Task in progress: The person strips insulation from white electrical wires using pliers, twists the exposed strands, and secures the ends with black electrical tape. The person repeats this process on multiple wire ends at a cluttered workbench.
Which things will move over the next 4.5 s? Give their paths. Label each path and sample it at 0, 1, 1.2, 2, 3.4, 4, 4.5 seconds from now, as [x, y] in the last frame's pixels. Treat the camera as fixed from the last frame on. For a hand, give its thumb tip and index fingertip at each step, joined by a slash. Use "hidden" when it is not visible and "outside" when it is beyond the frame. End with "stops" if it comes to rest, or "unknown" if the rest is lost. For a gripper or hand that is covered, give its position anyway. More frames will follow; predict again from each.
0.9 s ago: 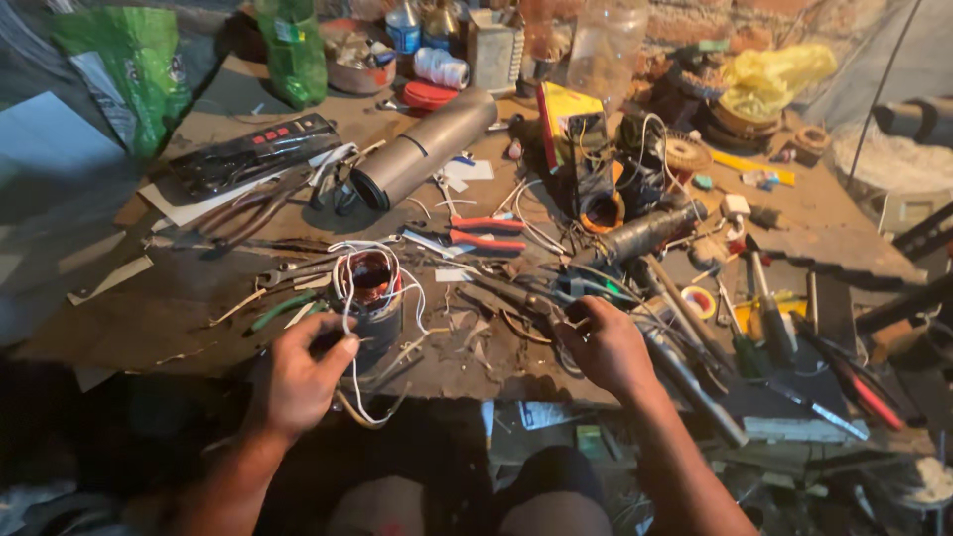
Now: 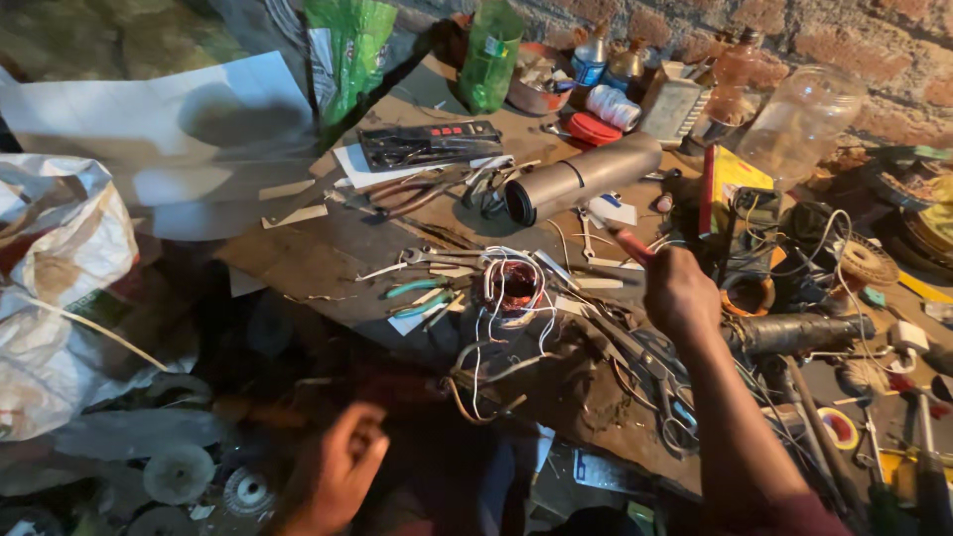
red-handled pliers: [625, 241] [635, 427] [644, 460] [615, 433] [562, 383] [551, 381] [551, 399]
white electrical wire: [482, 331] [477, 329] [475, 327] [473, 308] [512, 306] [501, 304] [502, 313]
left hand: [380, 445]/[376, 423] [473, 323]/[469, 328] [475, 321]/[472, 324] [476, 305]/[476, 307] [499, 320]/[501, 314] [494, 318]/[494, 311] [503, 325]/[503, 320]
right hand: [656, 272]/[661, 276] [645, 515]/[626, 475] [631, 520]/[635, 470] [611, 524]/[597, 435] [586, 456]/[578, 382] [576, 451]/[578, 383] [620, 475]/[580, 437]

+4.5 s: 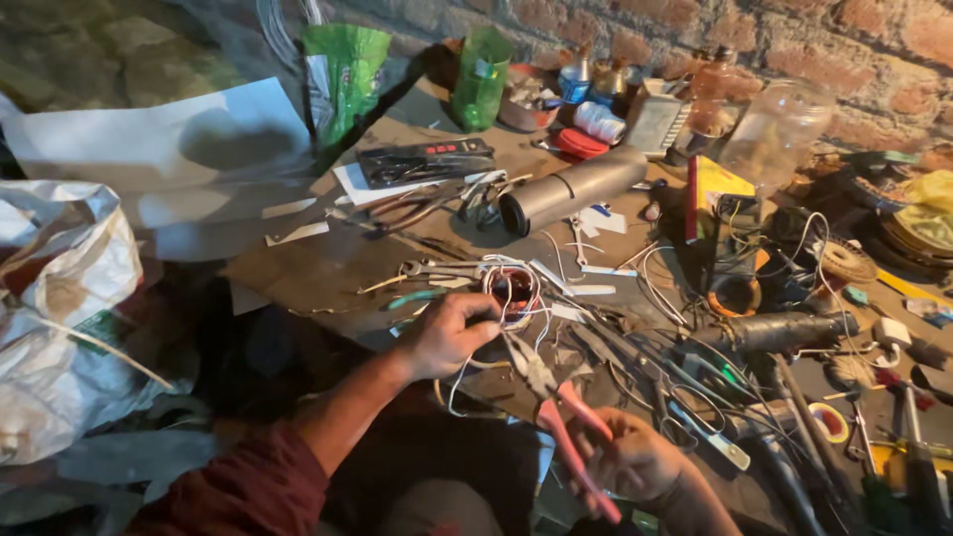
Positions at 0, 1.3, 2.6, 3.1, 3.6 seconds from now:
red-handled pliers: [551, 396] [554, 391] [562, 380] [555, 385] [554, 408]
right hand: [621, 469]/[581, 435] [575, 472]/[559, 395] [597, 453]/[593, 386] [582, 483]/[569, 383] [600, 480]/[557, 441]

